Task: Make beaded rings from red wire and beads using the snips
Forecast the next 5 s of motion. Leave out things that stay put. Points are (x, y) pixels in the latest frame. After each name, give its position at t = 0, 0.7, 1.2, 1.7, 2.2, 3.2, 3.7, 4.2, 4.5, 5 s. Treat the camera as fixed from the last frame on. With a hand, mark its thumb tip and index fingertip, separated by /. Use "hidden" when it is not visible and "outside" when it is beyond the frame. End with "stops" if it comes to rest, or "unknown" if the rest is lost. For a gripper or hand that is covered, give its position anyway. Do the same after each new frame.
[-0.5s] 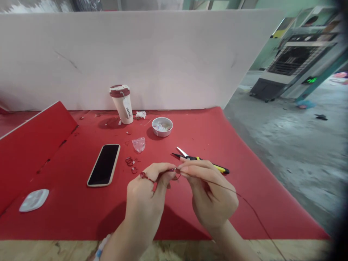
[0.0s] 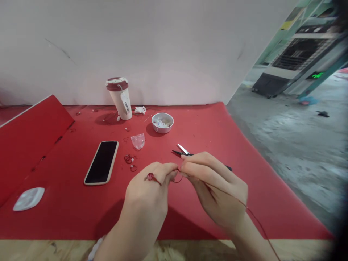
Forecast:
red wire with beaded loop: (178, 173) (184, 179) (182, 178) (174, 167) (173, 169) (171, 169) (175, 168) (177, 169) stops
left hand: (166, 172)/(177, 171) (172, 178)/(182, 186) (171, 178)/(182, 185) (169, 168)/(175, 169) (169, 165)/(173, 169) (167, 161)/(170, 170) (169, 170)/(174, 171) stops
right hand: (192, 171)/(181, 180) (187, 166)/(187, 173) (181, 165)/(183, 174) (177, 168)/(177, 176) (176, 168)/(179, 177) (176, 169)/(180, 179) (178, 170)/(178, 178) (180, 172)/(181, 180) (179, 170)/(179, 180) (180, 175)/(179, 179)

